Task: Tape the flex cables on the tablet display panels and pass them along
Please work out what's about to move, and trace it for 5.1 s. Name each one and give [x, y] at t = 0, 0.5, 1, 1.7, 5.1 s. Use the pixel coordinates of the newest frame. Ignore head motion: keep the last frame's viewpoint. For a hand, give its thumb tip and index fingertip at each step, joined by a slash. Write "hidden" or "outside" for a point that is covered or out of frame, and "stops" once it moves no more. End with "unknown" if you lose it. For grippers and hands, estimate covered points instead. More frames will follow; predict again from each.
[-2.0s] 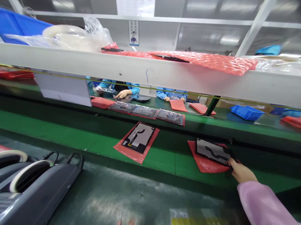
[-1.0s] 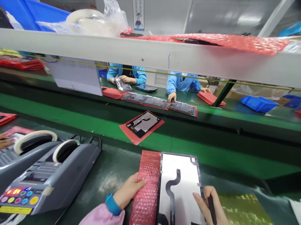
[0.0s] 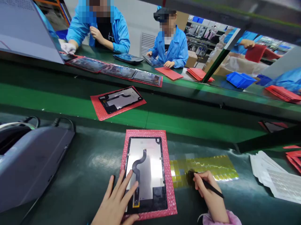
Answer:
black tweezers: [208, 185] [209, 192] outside outside [132, 221]
left hand: [132, 206]/[138, 183] [136, 207]/[140, 183] [127, 220]/[141, 201] [130, 219]/[141, 199] outside
right hand: [194, 177]/[196, 182] [195, 180]/[198, 192] [154, 212]/outside [149, 213]/outside outside/[128, 222]

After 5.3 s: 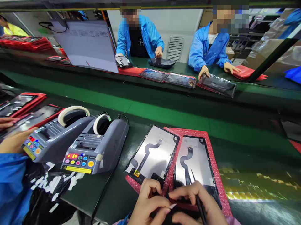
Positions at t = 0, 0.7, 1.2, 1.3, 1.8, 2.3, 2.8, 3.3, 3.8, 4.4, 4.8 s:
tablet display panel with flex cable: [153, 156] [153, 156] [153, 156] [153, 156] [147, 152] [157, 104] [153, 99] stops
red bubble wrap bag: [154, 164] [154, 164] [154, 164] [154, 164] [149, 164] [157, 111] [152, 105] stops
black tweezers: [198, 199] [155, 145] [157, 144] [157, 141] [157, 120] [163, 85] [151, 171] [169, 202] [206, 208] [221, 195] [207, 177]
small white tape piece: hidden hidden hidden hidden hidden hidden [82, 189] [143, 200] [181, 221] [193, 200] [185, 188]
left hand: [166, 207]/[170, 210] [133, 171]/[141, 165] [142, 170]/[147, 163] [142, 170]/[147, 163] [149, 199]/[146, 177] [68, 192]/[74, 191] [80, 190]/[86, 196] [138, 204]/[144, 208] outside [191, 203]/[192, 204] [182, 189]/[186, 187]
right hand: [176, 219]/[192, 207] [144, 146]/[152, 145] [148, 145]/[155, 141] [151, 141]/[158, 138] [151, 126]/[156, 119] [156, 88]/[161, 85] [139, 171]/[145, 172] [147, 202]/[163, 198] [184, 208]/[193, 202] [196, 192]/[213, 194] [187, 180]/[200, 177]

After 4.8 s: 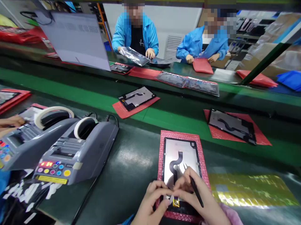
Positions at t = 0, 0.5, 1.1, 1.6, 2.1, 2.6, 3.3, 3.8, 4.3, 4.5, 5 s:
tablet display panel with flex cable: [182, 174] [182, 174] [182, 174] [156, 116] [149, 95] stops
red bubble wrap bag: [182, 174] [182, 174] [182, 174] [155, 124] [148, 100] stops
tablet display panel with flex cable: [232, 126] [232, 126] [232, 126] [232, 126] [202, 113] [189, 134] [177, 150] stops
red bubble wrap bag: [236, 128] [236, 128] [236, 128] [236, 128] [205, 119] [182, 135] [174, 155] stops
black tweezers: [194, 187] [184, 162] [211, 151] [211, 141] [211, 133] [189, 161] [253, 204] [256, 202] [199, 196] [192, 195] [190, 200]
left hand: [168, 200]/[173, 197] [158, 183]/[169, 176] [167, 190]/[174, 175] [142, 160]/[143, 147] [148, 161]/[154, 153] [175, 144]/[170, 135] [164, 159]/[152, 141] [167, 179]/[168, 162] [160, 182]/[164, 166] [160, 182]/[165, 166] [160, 183]/[167, 168]
right hand: [174, 191]/[188, 186] [169, 165]/[181, 162] [197, 146]/[209, 149] [165, 108]/[173, 107] [189, 117]/[191, 113] [182, 153]/[183, 153] [236, 188]/[236, 191] [233, 185]/[235, 194] [186, 179]/[188, 190] [178, 179]/[181, 189] [176, 182]/[180, 190]

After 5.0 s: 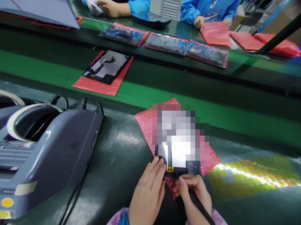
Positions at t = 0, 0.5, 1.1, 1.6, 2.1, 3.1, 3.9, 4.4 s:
black tweezers: [197, 201] [216, 193] [197, 197] [197, 198] [199, 199] [194, 191] [182, 196] hidden
small yellow tape piece: [170, 169] [178, 161] [170, 169] [170, 169] [170, 169] [182, 152] hidden hidden
left hand: [160, 181]/[168, 164] [160, 180]/[168, 168] [160, 180]/[167, 168] [160, 181]/[168, 168] [160, 180]/[167, 168] [164, 177]/[170, 170] [163, 178]/[172, 164] [162, 179]/[167, 166]
right hand: [178, 180]/[182, 187] [203, 180]/[203, 183] [182, 180]/[183, 188] [181, 178]/[181, 186] [182, 181]/[183, 189] [176, 177]/[187, 188] [168, 192]/[171, 191] unknown

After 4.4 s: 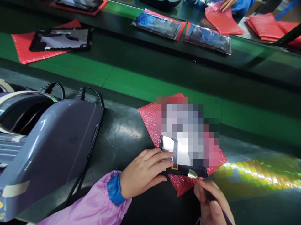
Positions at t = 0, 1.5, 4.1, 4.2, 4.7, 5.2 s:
black tweezers: hidden [204, 198] outside outside [187, 138] [185, 124]
left hand: [167, 177]/[172, 164] [168, 178]/[174, 169] outside outside [156, 164]/[164, 161] [164, 152]/[169, 142]

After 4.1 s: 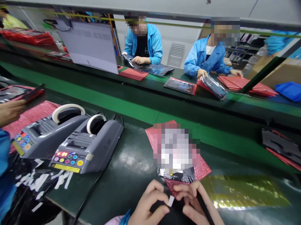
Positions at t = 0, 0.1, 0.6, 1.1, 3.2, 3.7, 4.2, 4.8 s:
tablet display panel with flex cable: [283, 146] [283, 146] [283, 146] [283, 146] hidden [197, 164] [175, 180] [171, 177]
red bubble wrap bag: [284, 154] [284, 154] [284, 154] [284, 154] [212, 134] [185, 166] [167, 161] [181, 177]
black tweezers: [202, 205] [197, 200] [177, 147] [177, 139] hidden hidden [205, 191] [239, 184]
left hand: [167, 209]/[169, 212] [169, 203]/[171, 207] [156, 164]/[162, 164] [163, 161]/[167, 154] unknown
right hand: [180, 211]/[190, 201] [175, 206]/[190, 200] [165, 147]/[175, 145] [168, 136]/[177, 135] [240, 140]/[232, 134] unknown

